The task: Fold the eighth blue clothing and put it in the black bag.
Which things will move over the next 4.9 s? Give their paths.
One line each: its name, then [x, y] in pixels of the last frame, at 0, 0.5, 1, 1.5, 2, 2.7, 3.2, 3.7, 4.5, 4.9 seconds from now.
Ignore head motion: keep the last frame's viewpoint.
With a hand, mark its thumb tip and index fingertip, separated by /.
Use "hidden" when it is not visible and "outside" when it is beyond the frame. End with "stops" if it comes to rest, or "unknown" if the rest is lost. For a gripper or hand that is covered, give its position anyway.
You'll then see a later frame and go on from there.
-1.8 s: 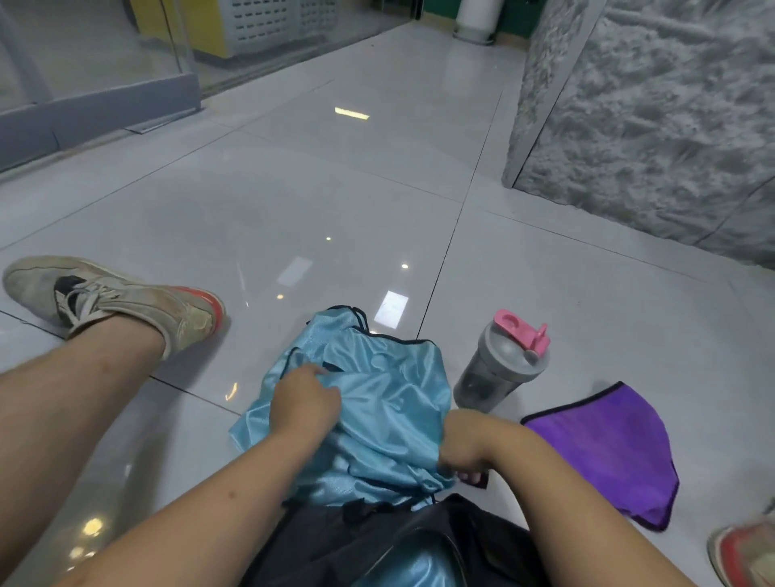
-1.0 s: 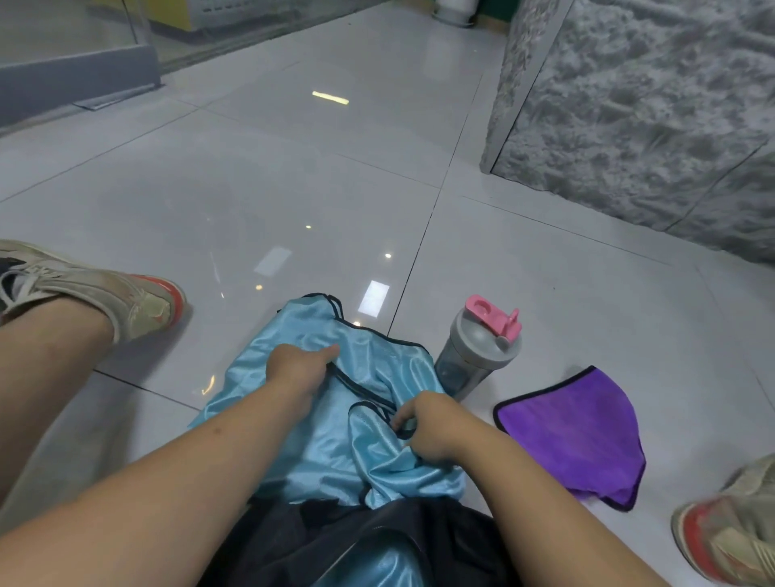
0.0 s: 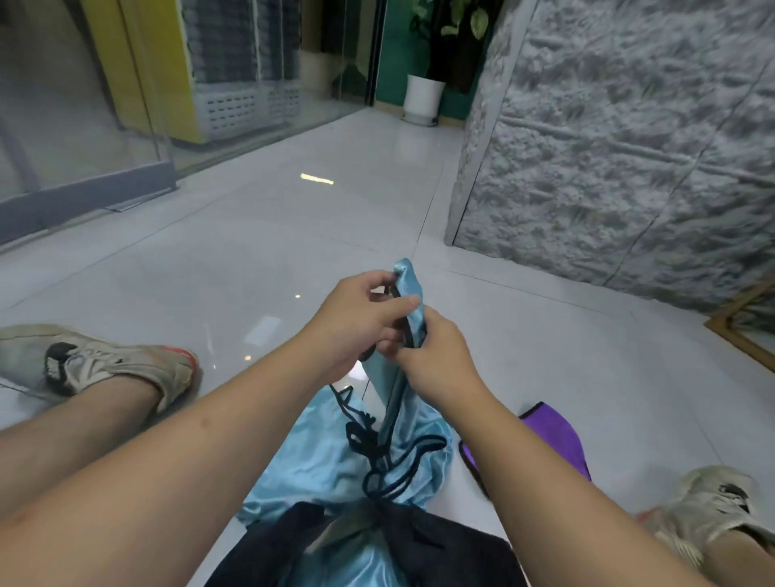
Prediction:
light blue satin vest with black trim: [394, 381] [409, 340] [433, 298] [435, 313] [407, 330] [415, 316] [402, 322] [419, 340] [399, 329] [391, 339]
left hand: [415, 302]/[407, 287] [455, 214]/[459, 177] [397, 218]/[387, 153] [418, 263]/[421, 255] [434, 168]/[440, 180] [376, 155]/[410, 219] [394, 228]/[401, 220] [398, 218]/[402, 219] [400, 233]/[425, 190] [395, 215]/[403, 184]
right hand: [385, 342]/[387, 319] [432, 234]/[405, 219] [513, 147]/[484, 150] [549, 151]/[504, 157] [470, 221]/[437, 249] [489, 230]/[473, 226] [491, 275]/[467, 233] [495, 251]/[473, 229] [497, 231]/[480, 227] [465, 243]/[470, 227]

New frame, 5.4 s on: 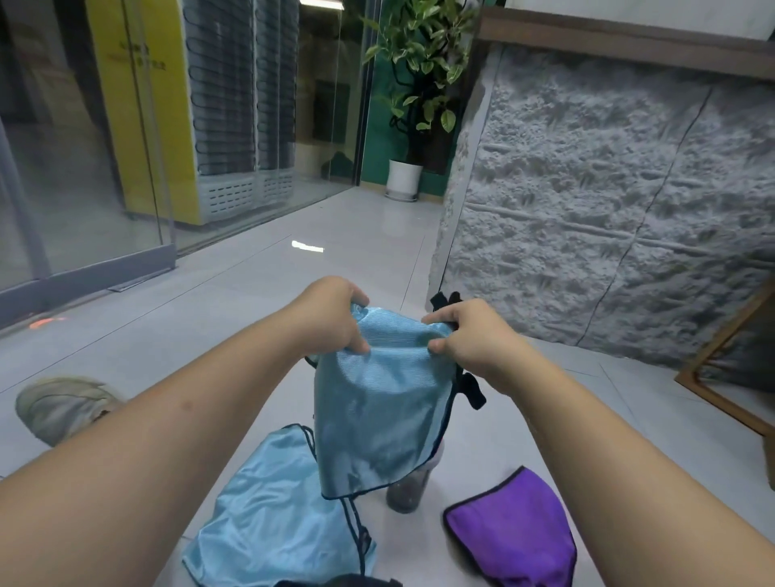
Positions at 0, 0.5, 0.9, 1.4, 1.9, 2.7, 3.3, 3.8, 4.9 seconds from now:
light blue satin vest with black trim: [379, 399] [380, 400] [395, 402] [387, 425] [374, 405] [397, 410] [401, 388] [397, 411] [364, 469]
left hand: [369, 351]/[367, 300] [368, 306]/[366, 310] [362, 341]/[353, 334] [364, 329]/[377, 336] [365, 301]/[379, 311] [352, 327]/[353, 345] [356, 345]/[373, 290] [364, 401]/[381, 370] [335, 404]/[346, 411]
right hand: [430, 347]/[419, 325] [422, 345]/[439, 347] [432, 348]/[444, 348] [441, 341]/[431, 330] [469, 359]/[404, 364] [441, 355]/[427, 360] [445, 350]/[466, 307] [440, 387]/[435, 327] [423, 469]/[406, 451]

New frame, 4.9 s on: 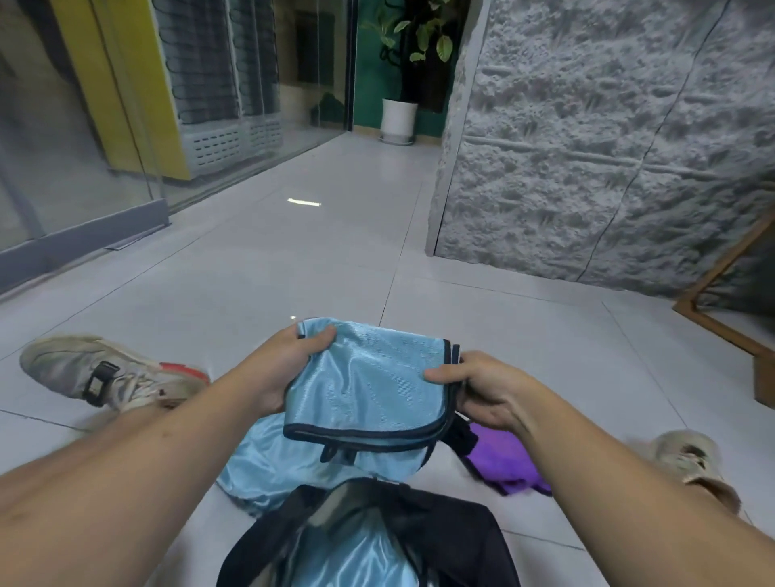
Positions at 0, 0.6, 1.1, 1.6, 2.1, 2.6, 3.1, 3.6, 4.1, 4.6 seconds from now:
light blue satin vest with black trim: [369, 387] [356, 491] outside outside [368, 572] [374, 584] outside [378, 566] [357, 536] [357, 536]
light blue satin vest with black trim: [272, 466] [272, 466] [272, 466] [272, 466] [272, 466] [272, 466] [272, 466] [272, 466] [272, 466] [302, 412]
left hand: [338, 330]/[348, 337] [311, 437]/[322, 437] [307, 578]/[337, 560] [308, 537]/[324, 490] [338, 564]/[329, 527] outside/[335, 508] outside/[360, 514] outside/[378, 496] [325, 417]/[320, 414] [295, 426]/[269, 418]
right hand: [424, 383]/[408, 371] [419, 466]/[403, 454] outside/[421, 576] [426, 563]/[428, 509] [389, 536]/[422, 500] outside/[423, 582] outside/[392, 519] outside/[380, 522] [356, 426]/[359, 421] [351, 450]/[364, 445]

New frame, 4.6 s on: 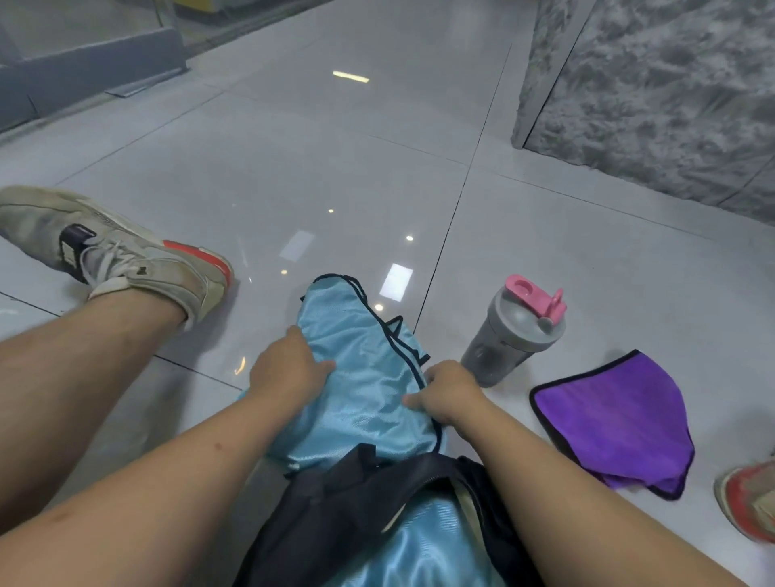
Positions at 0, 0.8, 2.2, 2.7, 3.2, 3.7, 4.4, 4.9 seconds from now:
light blue satin vest with black trim: [354, 381] [420, 386] [444, 379] [456, 360] [468, 330] [443, 369] [416, 381] [424, 383]
left hand: [334, 359]/[301, 343] [370, 281]/[422, 346] [385, 391]/[381, 383] [364, 307]/[380, 302] [372, 243]/[384, 255] [351, 243]/[360, 268] [376, 323]/[396, 326] [403, 335]/[437, 333]
right hand: [405, 402]/[424, 401] [428, 316]/[412, 293] [505, 369]/[473, 322] [575, 267]/[566, 267] [604, 257]/[594, 255] [473, 388]/[484, 393] [475, 345]/[466, 392] [479, 332]/[449, 337]

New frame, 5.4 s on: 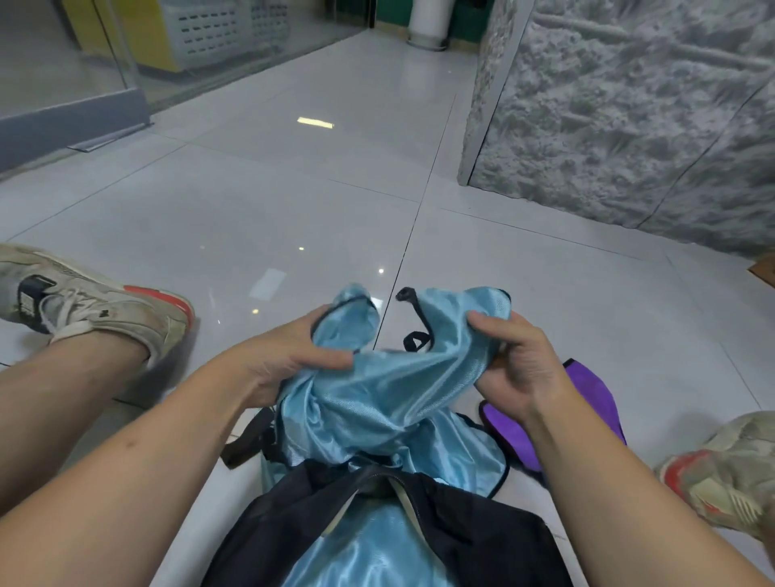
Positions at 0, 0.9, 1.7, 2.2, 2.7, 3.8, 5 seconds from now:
light blue satin vest with black trim: [381, 393] [379, 404] [391, 405] [401, 396] [489, 330] [485, 272] [487, 265]
left hand: [362, 380]/[363, 327] [341, 303]/[347, 314] [356, 288]/[363, 297] [327, 252]/[338, 252] outside/[349, 40] outside [506, 230]/[526, 142]
right hand: [462, 329]/[457, 310] [499, 319]/[468, 296] [496, 292]/[477, 287] [526, 246]/[513, 251] outside outside outside

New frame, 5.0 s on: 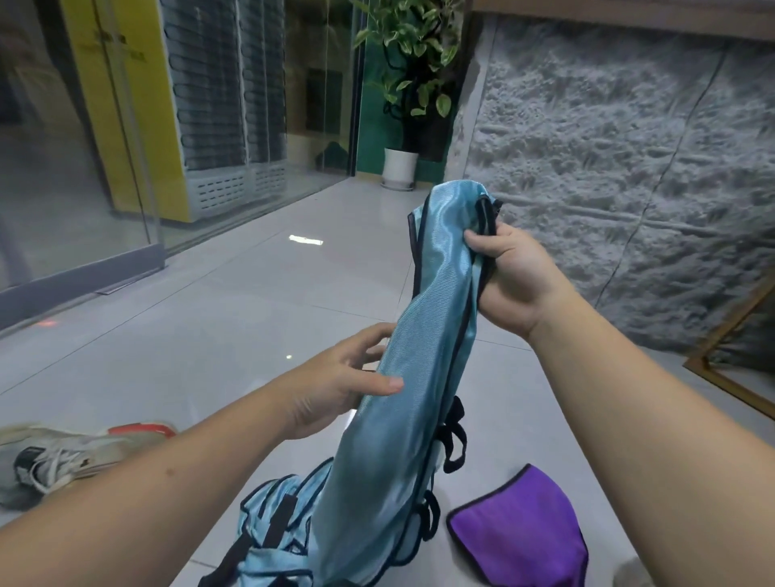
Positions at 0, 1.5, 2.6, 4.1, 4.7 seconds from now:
light blue satin vest with black trim: [400, 405] [375, 404] [393, 458] [401, 466] [374, 420]
left hand: [403, 387]/[417, 329] [361, 343]/[391, 343] [375, 385]/[345, 329] [356, 387]/[367, 369] [354, 365]/[360, 356]
right hand: [462, 242]/[446, 222] [463, 292]/[433, 305] [442, 393]/[441, 392] [433, 414]/[410, 359] [455, 376]/[443, 364]

